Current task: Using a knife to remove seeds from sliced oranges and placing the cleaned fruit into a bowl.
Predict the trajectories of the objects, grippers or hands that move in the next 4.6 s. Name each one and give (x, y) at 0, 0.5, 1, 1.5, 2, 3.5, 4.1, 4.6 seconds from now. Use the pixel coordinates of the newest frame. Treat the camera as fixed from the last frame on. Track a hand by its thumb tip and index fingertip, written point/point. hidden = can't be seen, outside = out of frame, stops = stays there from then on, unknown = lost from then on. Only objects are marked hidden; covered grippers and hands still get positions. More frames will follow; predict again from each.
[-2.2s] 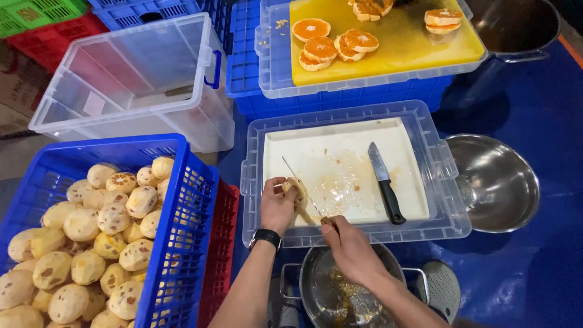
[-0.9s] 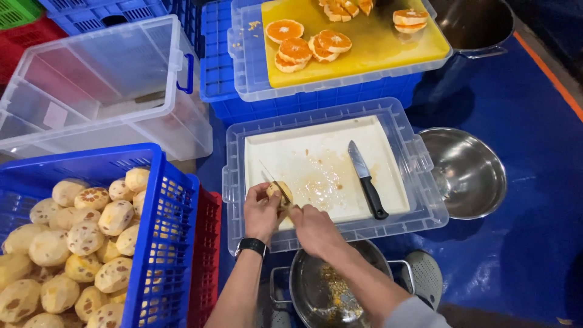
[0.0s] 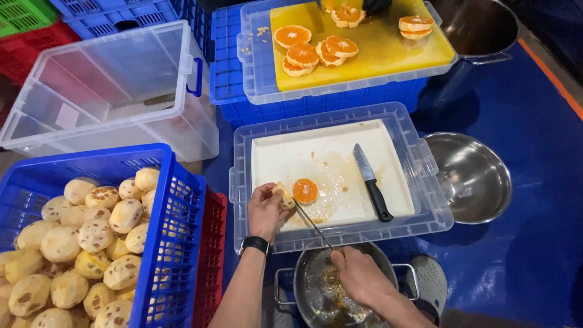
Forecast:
wooden-handled knife: (314, 226) (305, 221) (295, 207) (291, 197) (291, 198) (300, 225) (288, 206) (310, 216)
right hand: (334, 250)/(339, 271) (319, 243)/(319, 258) (307, 227)/(308, 236) (299, 218)/(301, 232) (300, 209)/(305, 223) (307, 241)/(309, 257) (297, 224)/(298, 238) (319, 234)/(316, 245)

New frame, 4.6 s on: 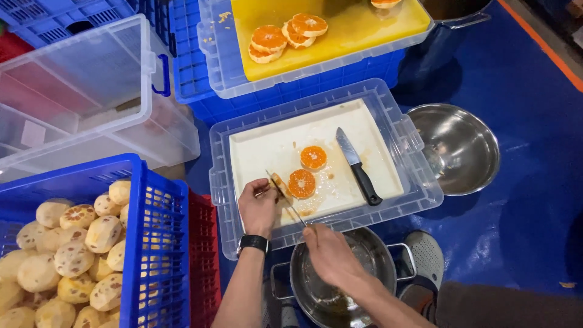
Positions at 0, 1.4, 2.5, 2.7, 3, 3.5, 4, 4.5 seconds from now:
wooden-handled knife: (296, 212) (299, 192) (300, 202) (298, 201) (312, 223) (344, 256) (377, 150) (383, 159)
left hand: (272, 190)/(268, 182) (284, 186)/(282, 184) (283, 184)/(281, 182) (283, 185)/(281, 182) (280, 184)/(276, 182) (273, 194)/(265, 181) (278, 185)/(270, 174) (278, 180)/(270, 170)
right hand: (306, 230)/(306, 241) (311, 211)/(306, 227) (308, 220)/(313, 225) (308, 220)/(304, 239) (330, 261)/(330, 256) (347, 259)/(360, 290) (380, 169)/(400, 170) (361, 182)/(368, 176)

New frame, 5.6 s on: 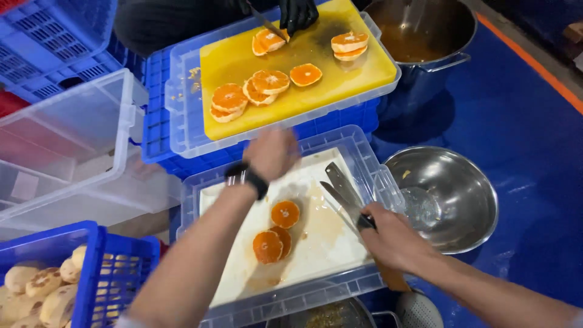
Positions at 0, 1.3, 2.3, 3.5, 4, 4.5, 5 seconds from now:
black-handled knife: (355, 212) outside outside outside outside outside outside
orange slice: (285, 214) outside outside (293, 298) (329, 246) stops
orange slice: (268, 247) (268, 247) (268, 247) (268, 247) (281, 244) (250, 305) outside
left hand: (295, 151)/(295, 151) outside outside (287, 310)/(279, 290) (272, 269)/(273, 229) (244, 310)/(254, 287) outside
right hand: (368, 233)/(359, 224) outside outside outside outside outside outside

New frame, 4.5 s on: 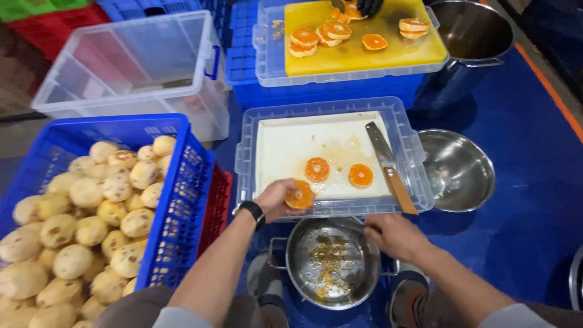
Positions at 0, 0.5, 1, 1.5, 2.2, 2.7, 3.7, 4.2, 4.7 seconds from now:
black-handled knife: (366, 226) (363, 234) (360, 238) (359, 237) (362, 237) (361, 242) (363, 251) (365, 248) (368, 242)
orange slice: (299, 195) (313, 238) (316, 237) (320, 238) (323, 243) (323, 242) (332, 236) (331, 243) (323, 239)
left hand: (303, 187)/(305, 184) (320, 245)/(315, 229) (319, 249)/(320, 237) (321, 245)/(319, 233) (323, 250)/(322, 237) (321, 251)/(323, 236) (329, 242)/(335, 234) (325, 261)/(324, 234) (326, 239)/(319, 228)
right hand: (368, 230)/(363, 228) (366, 239)/(360, 237) (362, 243)/(355, 239) (362, 240)/(364, 242) (363, 238)/(365, 241) (359, 247)/(365, 246) (364, 249)/(369, 262) (363, 252)/(368, 261) (372, 243)/(369, 248)

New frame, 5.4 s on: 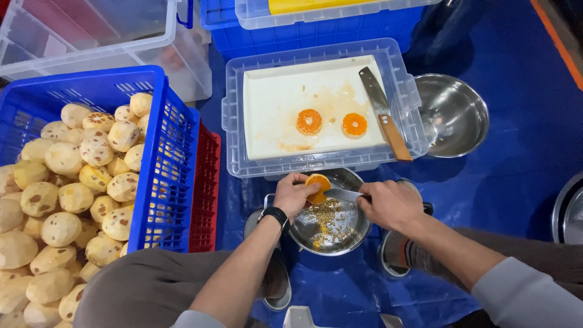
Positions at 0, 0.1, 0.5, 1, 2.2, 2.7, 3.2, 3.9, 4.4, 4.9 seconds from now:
black-handled knife: (361, 198) (361, 199) (357, 205) (354, 205) (363, 210) (361, 202) (364, 197) (362, 202) (362, 188) (361, 206)
orange slice: (317, 188) (318, 188) (319, 188) (316, 188) (316, 189) (333, 196) (330, 196) (329, 200) (324, 203) (319, 208)
left hand: (320, 185)/(308, 180) (322, 186)/(308, 180) (324, 188)/(309, 179) (321, 191)/(307, 176) (319, 186)/(313, 181) (333, 210)/(334, 200) (316, 208)/(315, 186) (323, 206)/(319, 186) (322, 199)/(319, 190) (315, 200)/(312, 195)
right hand: (362, 200)/(362, 198) (364, 201)/(362, 200) (359, 206)/(360, 219) (358, 207)/(356, 216) (359, 211)/(366, 212) (360, 202)/(364, 213) (363, 197)/(362, 201) (360, 201)/(361, 206) (360, 192)/(362, 200) (362, 208)/(363, 212)

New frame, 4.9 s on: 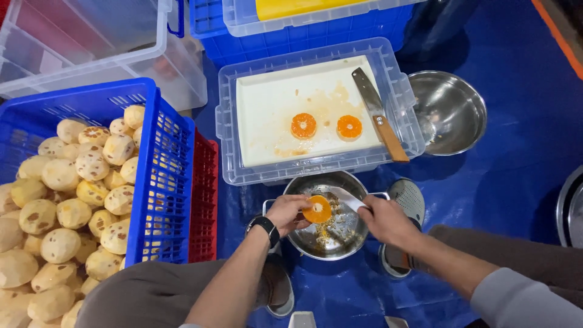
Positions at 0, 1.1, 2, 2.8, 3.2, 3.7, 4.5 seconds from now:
black-handled knife: (360, 206) (353, 197) (344, 117) (346, 178) (343, 177) (346, 175) (348, 185)
orange slice: (303, 126) (308, 121) (297, 133) (305, 189) (304, 189) (306, 190) (302, 186)
orange slice: (317, 210) (353, 120) stops
left hand: (313, 203)/(310, 197) (311, 120)/(308, 104) (299, 139)/(296, 126) (304, 184)/(302, 180) (302, 181)/(303, 180) (301, 179)/(305, 179) (295, 178)/(297, 178)
right hand: (360, 209)/(362, 212) (361, 207)/(349, 196) (349, 121)/(347, 117) (347, 181)/(351, 186) (346, 183)/(348, 184) (348, 178)/(351, 177) (352, 193)/(354, 191)

